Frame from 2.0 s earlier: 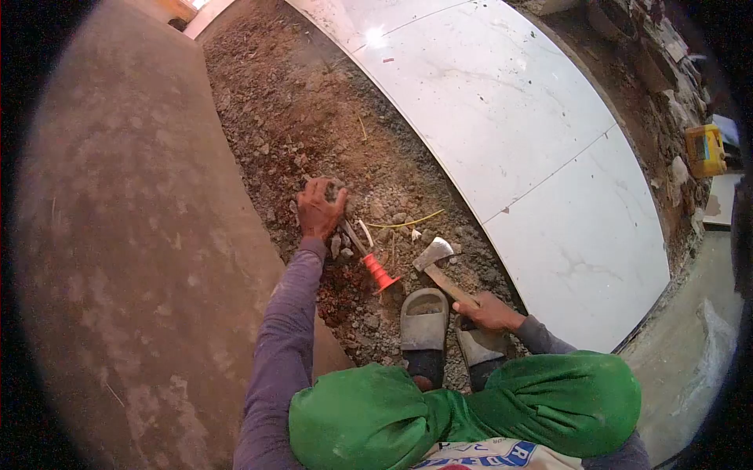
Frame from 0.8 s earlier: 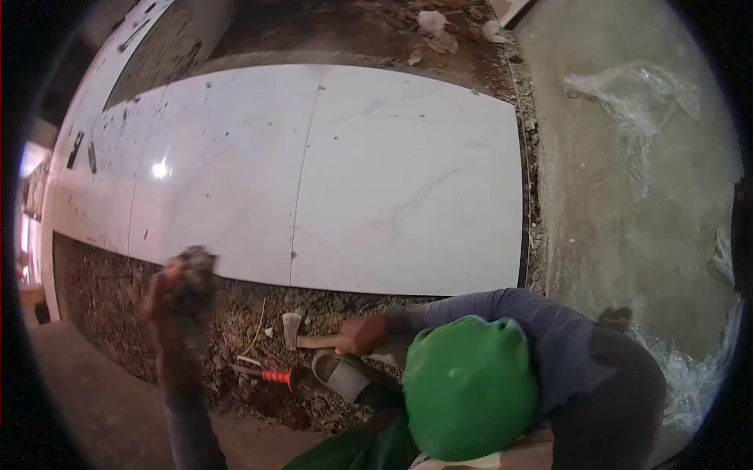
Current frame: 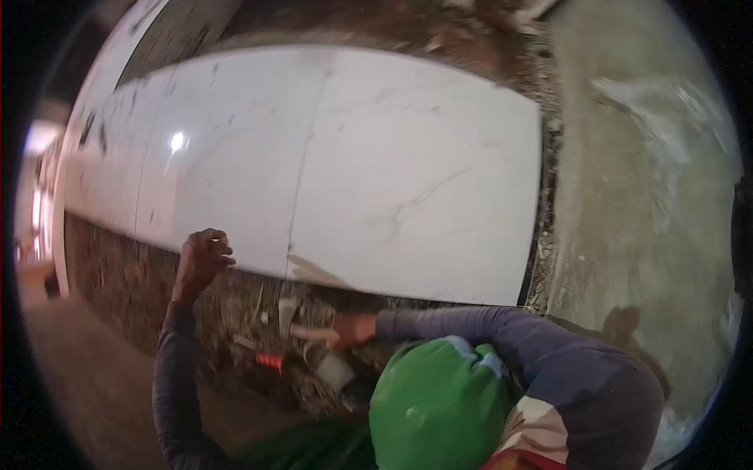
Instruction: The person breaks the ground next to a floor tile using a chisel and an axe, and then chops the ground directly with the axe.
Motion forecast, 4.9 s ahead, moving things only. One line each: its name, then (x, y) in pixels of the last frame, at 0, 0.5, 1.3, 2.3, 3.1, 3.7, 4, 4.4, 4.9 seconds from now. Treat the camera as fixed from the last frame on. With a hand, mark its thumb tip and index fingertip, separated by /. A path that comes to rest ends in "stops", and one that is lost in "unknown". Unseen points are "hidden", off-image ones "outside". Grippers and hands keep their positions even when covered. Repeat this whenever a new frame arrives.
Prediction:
wooden-handled axe: (305, 329) (300, 329) (285, 345) (297, 325) (295, 326) (297, 324) (296, 324) (292, 329) (264, 347)
chisel with orange grip: (264, 358) (263, 356) (284, 380) (282, 380) (282, 380) (282, 380) (282, 380) (278, 381) (259, 395)
left hand: (224, 232)/(223, 236) (259, 355)/(265, 367) (283, 377)/(293, 375) (172, 466)/(172, 459) outside outside (206, 365)/(219, 370) (284, 370)/(300, 381) (261, 386)/(261, 385)
right hand: (332, 345)/(346, 339) (326, 344)/(347, 338) (313, 361)/(322, 351) (326, 345)/(341, 336) (321, 345)/(339, 335) (324, 345)/(339, 332) (325, 343)/(342, 335) (319, 347)/(321, 336) (287, 367)/(291, 356)

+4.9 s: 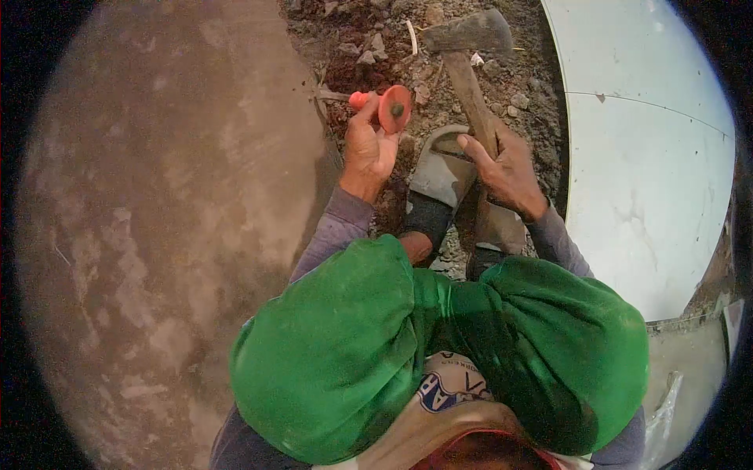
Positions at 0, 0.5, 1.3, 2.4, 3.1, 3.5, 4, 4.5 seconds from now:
wooden-handled axe: (468, 88) (444, 95) (415, 77) (435, 89) (483, 46) (420, 86) (423, 72) (410, 77)
chisel with orange grip: (365, 102) (354, 78) (350, 58) (346, 79) (352, 66) (349, 61) (354, 63) (340, 69)
left hand: (374, 95)/(374, 93) (361, 66)/(353, 72) (352, 41)/(356, 42) (338, 72)/(344, 63) (350, 54)/(350, 57) (350, 48)/(349, 51) (353, 51)/(358, 50) (335, 59)/(334, 63)
right hand: (463, 139)/(471, 131) (440, 149)/(446, 152) (423, 120)/(429, 121) (439, 132)/(445, 143) (480, 88)/(485, 111) (419, 123)/(431, 131) (420, 112)/(425, 113) (415, 124)/(418, 126)

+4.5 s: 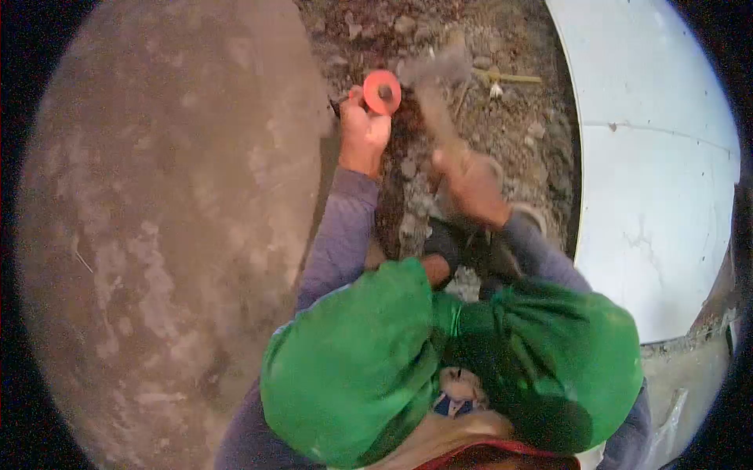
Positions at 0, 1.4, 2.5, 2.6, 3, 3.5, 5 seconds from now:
wooden-handled axe: (435, 109) (443, 138) (423, 120) (500, 43) (452, 123) (482, 127) (494, 138)
chisel with orange grip: (367, 98) (379, 101) (376, 114) (384, 117) (381, 130) (369, 162) (428, 177)
left hand: (361, 86)/(360, 91) (374, 94)/(377, 92) (390, 110)/(398, 103) (383, 108)/(392, 99) (365, 127)/(375, 116) (366, 155)/(378, 147) (383, 100)/(359, 95)
right hand: (440, 157)/(441, 157) (453, 174)/(454, 178) (456, 177)/(454, 171) (489, 134)/(480, 139) (462, 170)/(470, 179) (483, 175)/(492, 191) (496, 193)/(495, 191)

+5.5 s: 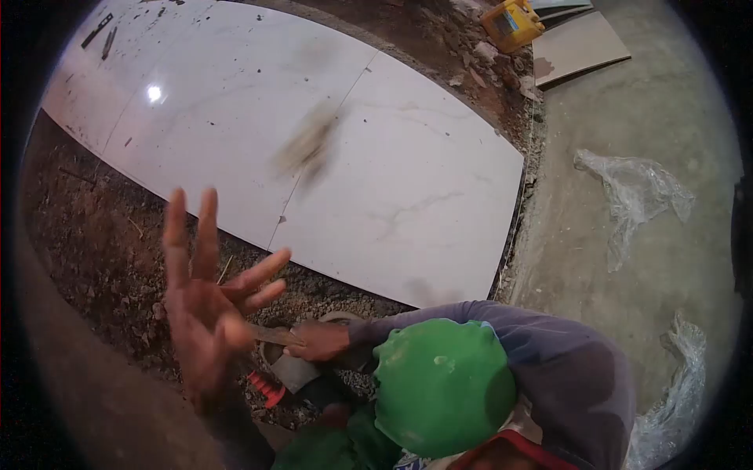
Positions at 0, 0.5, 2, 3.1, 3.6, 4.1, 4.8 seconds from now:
wooden-handled axe: (268, 335) (264, 302) (240, 245) (215, 325) (264, 330) (270, 340) (270, 340)
chisel with orange grip: (259, 382) (259, 382) (201, 373) (224, 382) (245, 381) (268, 358) (287, 413)
left hand: (212, 299)/(192, 221) (229, 362)/(229, 369) (196, 376)/(195, 369) (213, 385)/(215, 375) (237, 377)/(242, 375) (279, 362)/(270, 350) (294, 410)/(287, 399)
right hand: (290, 353)/(301, 347) (287, 340)/(293, 334) (237, 290)/(240, 306) (234, 353)/(246, 354) (285, 336)/(293, 325) (305, 236)/(287, 219) (294, 214)/(293, 183)

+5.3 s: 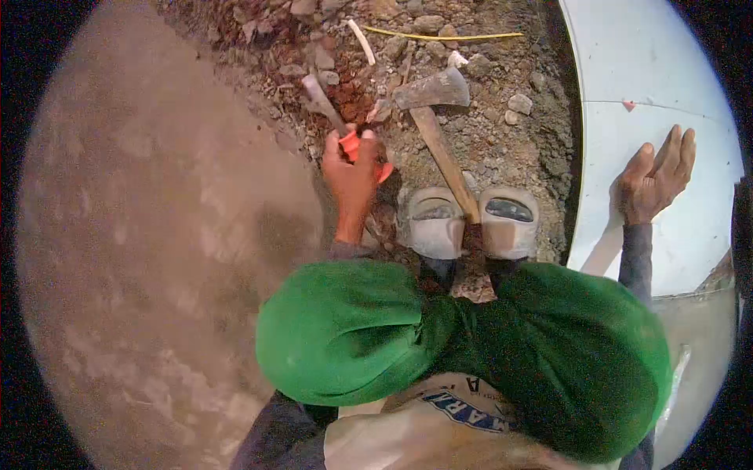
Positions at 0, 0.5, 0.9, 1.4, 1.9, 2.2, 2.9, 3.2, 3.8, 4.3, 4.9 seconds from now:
wooden-handled axe: (435, 140) (435, 140) (435, 140) (435, 140) (435, 140) (435, 140) (429, 127) (432, 125) (425, 120) (429, 110) (439, 88)
chisel with orange grip: (349, 141) (354, 127) (342, 114) (349, 116) (352, 124) (358, 128) (347, 171) (335, 159) (321, 156) (303, 112) (302, 112)
left hand: (371, 136)/(360, 137) (374, 120)/(342, 116) (375, 126)/(348, 128) (375, 110)/(358, 120) (376, 118)/(358, 134) (382, 117)/(361, 130) (340, 163)/(345, 155) (322, 160)/(328, 150) (314, 155)/(318, 145) (295, 107)/(294, 117) (299, 106)/(298, 115)
right hand: (649, 142)/(677, 125) (658, 145)/(692, 128) (662, 140)/(697, 122) (646, 130)/(680, 111) (633, 133)/(663, 114) (637, 128)/(664, 107) (451, 197)/(467, 184) (442, 195)/(444, 182) (411, 203)/(412, 191) (391, 199)/(390, 195) (434, 177)/(429, 176)

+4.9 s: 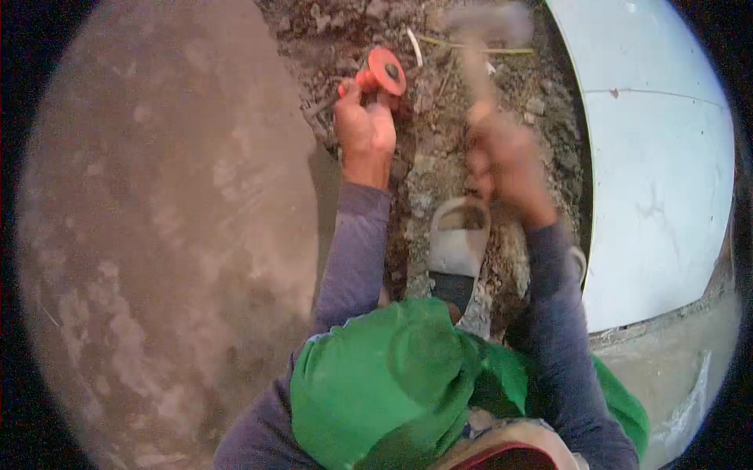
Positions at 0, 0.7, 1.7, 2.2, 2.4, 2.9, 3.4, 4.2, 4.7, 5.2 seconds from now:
wooden-handled axe: (480, 73) (621, 137) (412, 131) (399, 131) (487, 86) (452, 82) (445, 86) (518, 121) (396, 117) (393, 119)
chisel with orange grip: (356, 85) (357, 89) (356, 94) (347, 98) (353, 95) (398, 110) (406, 118) (368, 84) (358, 77) (337, 94)
left hand: (355, 80)/(353, 86) (353, 84)/(354, 90) (347, 87)/(346, 94) (348, 89)/(348, 92) (342, 100)/(344, 96) (386, 98)/(400, 100) (398, 108)/(413, 111) (358, 74)/(359, 80) (353, 67)/(349, 71) (317, 88)/(332, 71)
right hand: (486, 114)/(476, 132) (568, 94)/(538, 95) (476, 154)/(492, 157) (464, 158)/(476, 162) (453, 132)/(443, 144) (465, 122)/(472, 136) (474, 115)/(480, 127) (480, 122)/(458, 139) (423, 143)/(418, 162) (405, 167)/(418, 182)

